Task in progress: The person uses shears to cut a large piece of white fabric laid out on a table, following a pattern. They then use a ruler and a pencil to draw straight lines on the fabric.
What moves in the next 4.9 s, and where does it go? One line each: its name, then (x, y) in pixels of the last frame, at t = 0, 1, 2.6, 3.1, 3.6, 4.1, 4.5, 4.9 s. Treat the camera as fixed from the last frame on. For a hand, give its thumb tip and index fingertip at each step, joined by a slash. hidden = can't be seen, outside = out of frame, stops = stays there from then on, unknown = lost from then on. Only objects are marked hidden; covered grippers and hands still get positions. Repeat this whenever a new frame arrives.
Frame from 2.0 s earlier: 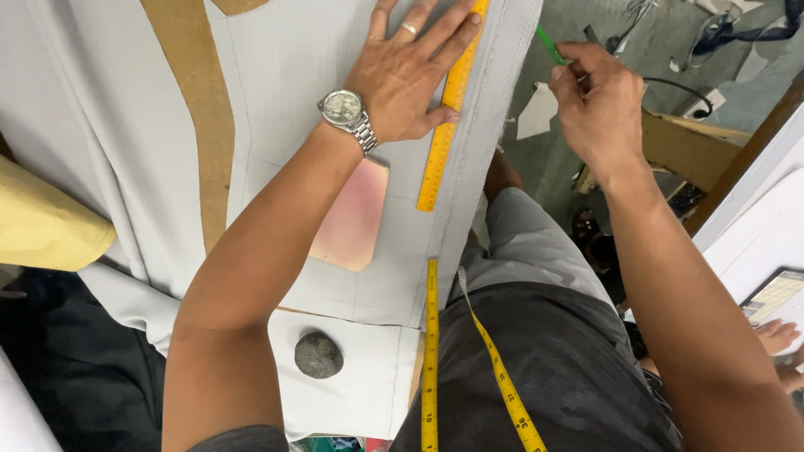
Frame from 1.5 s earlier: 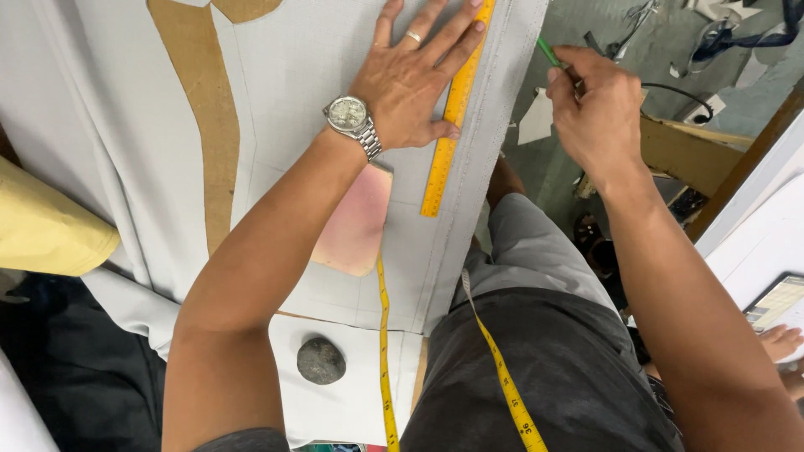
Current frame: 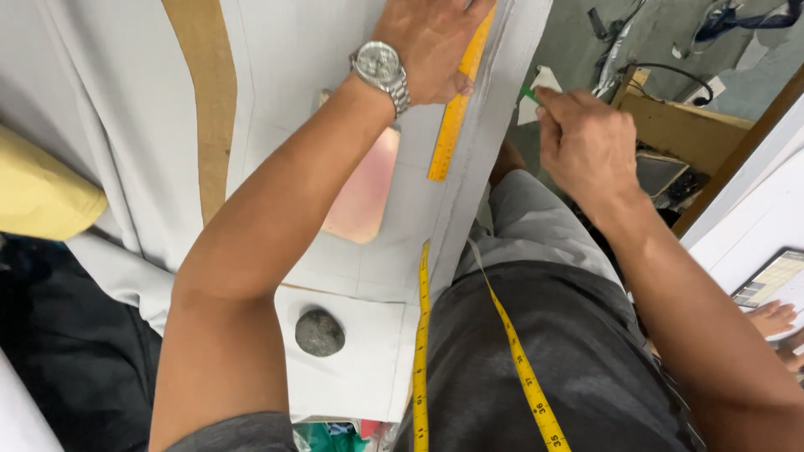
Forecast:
yellow ruler: (465, 72) (450, 138) hidden (430, 220) (428, 219) (414, 244) (420, 230) outside
green pencil: (538, 98) (518, 120) (479, 245) (477, 244) (453, 299) (496, 278) (536, 154) outside
left hand: (467, 81)/(481, 7) (458, 143)/(436, 121) unknown
right hand: (550, 105)/(536, 92) (539, 152)/(536, 171) (491, 258)/(483, 244) (490, 258)/(487, 257) (464, 310)/(460, 303) (514, 300)/(506, 285) (561, 177)/(551, 162) (619, 10)/(600, 5)

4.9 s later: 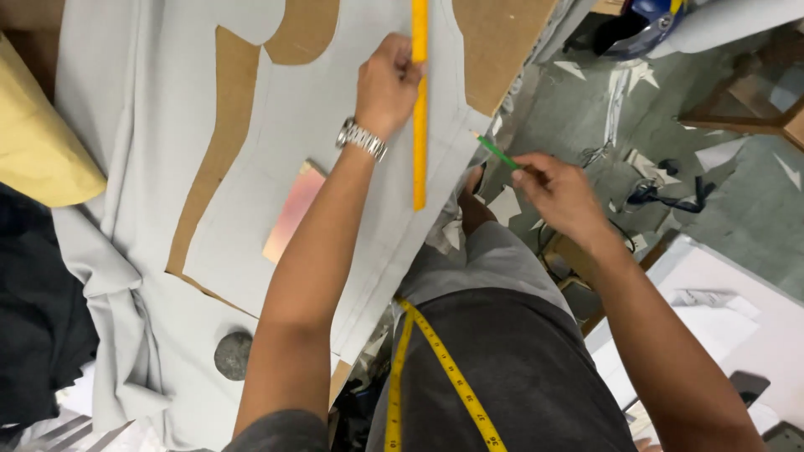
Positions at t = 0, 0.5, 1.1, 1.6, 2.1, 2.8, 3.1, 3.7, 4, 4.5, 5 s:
yellow ruler: (420, 88) (442, 81) (449, 87) (450, 89) stops
green pencil: (501, 154) (513, 77) (503, 77) (507, 77) (488, 54) (491, 66) (491, 64) (489, 63) (488, 84) (493, 127) (473, 173)
left hand: (414, 67)/(408, 61) (445, 116)/(440, 45) (458, 115)/(446, 43) (460, 113)/(446, 41) (459, 113)/(445, 41) (457, 113)/(443, 42) (460, 110)/(442, 43) (455, 111)/(442, 52) (453, 109)/(442, 54) (453, 108)/(441, 53) (467, 114)/(444, 48)
right hand: (516, 173)/(508, 166) (530, 102)/(528, 88) (523, 94)/(517, 80) (526, 96)/(521, 83) (508, 73)/(502, 60) (514, 78)/(506, 66) (515, 77)/(508, 64) (513, 80)/(501, 65) (528, 97)/(507, 87) (534, 130)/(511, 124) (456, 186)/(471, 197)

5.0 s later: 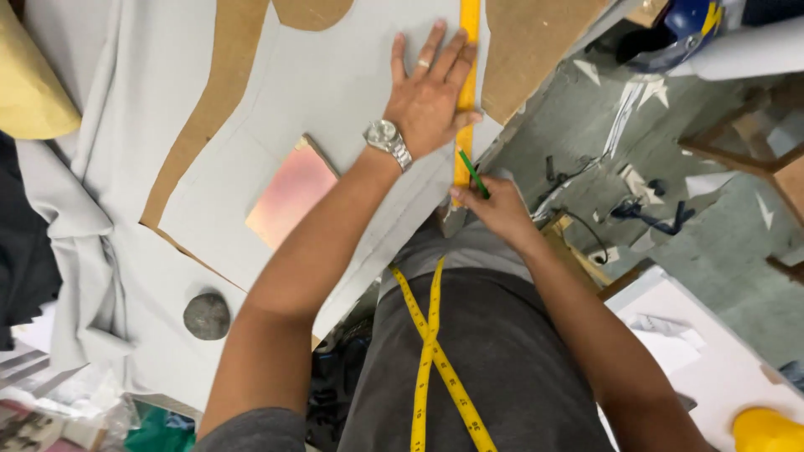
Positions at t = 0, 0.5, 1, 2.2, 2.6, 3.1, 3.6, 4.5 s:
yellow ruler: (467, 88) (458, 40) (461, 26) (462, 45) (462, 52) (468, 65) (481, 72) (489, 79)
green pencil: (474, 175) (475, 124) outside (517, 4) (518, 11) (512, 15) (514, 20) (522, 133)
left hand: (480, 114)/(470, 39) (456, 20)/outside (473, 44)/outside (473, 53)/outside (475, 49)/outside (483, 63)/outside (498, 74)/(464, 15) (474, 59)/(450, 18)
right hand: (455, 185)/(467, 197) (468, 140)/(469, 140) (578, 3)/outside (542, 28)/(532, 5) (552, 33)/(535, 8) (556, 29)/(530, 8) (558, 24)/(533, 17) (511, 156)/(516, 159)

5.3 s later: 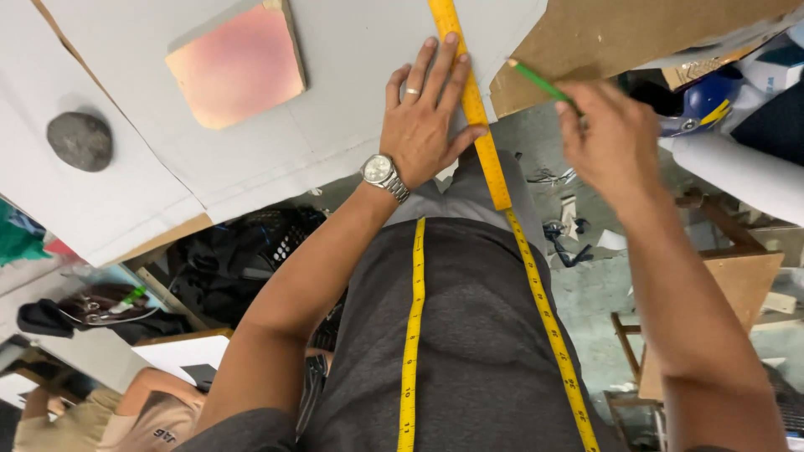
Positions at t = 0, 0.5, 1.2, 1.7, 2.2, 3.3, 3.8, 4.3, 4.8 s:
yellow ruler: (471, 100) (474, 100) (473, 98) (481, 98) (536, 63) outside outside outside outside
green pencil: (544, 85) (514, 99) (524, 73) (533, 102) (592, 148) outside outside outside outside
cut white fabric piece: (337, 56) (337, 56) (337, 56) (337, 56) (337, 56) (338, 43) (368, 60) (336, 64) (336, 64)
left hand: (492, 128)/(467, 57) (499, 125)/(467, 55) (494, 125)/(466, 52) (499, 122)/(474, 51) (493, 108)/(459, 45) outside outside (415, 58)/(400, 40) (203, 25)/(160, 29)
right hand: (565, 104)/(562, 90) (533, 115)/(527, 100) (555, 71)/(540, 65) (576, 104)/(550, 95) (549, 163)/(554, 162) outside outside outside outside

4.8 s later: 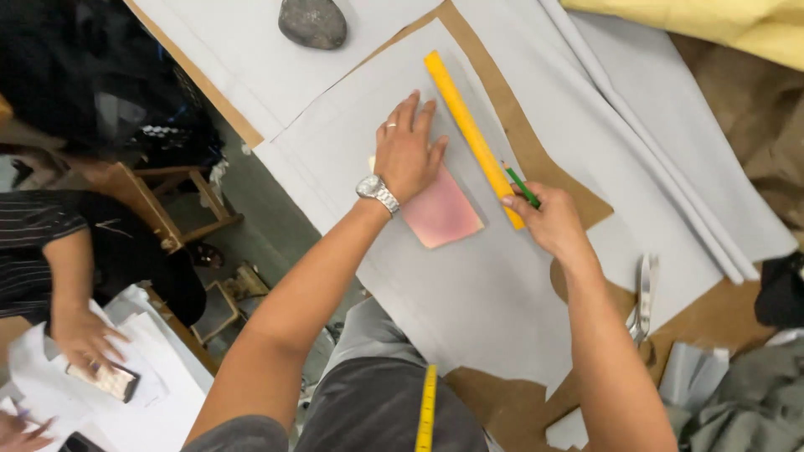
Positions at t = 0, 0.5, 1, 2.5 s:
yellow ruler: (475, 138) (468, 104) (469, 93) (473, 123)
green pencil: (523, 187) (501, 47) (475, 35) (496, 79)
left hand: (443, 141)/(432, 102) (476, 113)/(446, 68) (480, 99)/(445, 56) (482, 138)/(461, 82)
right hand: (511, 200)/(518, 192) (520, 59)/(512, 47) (498, 37)/(482, 30) (539, 76)/(509, 70)

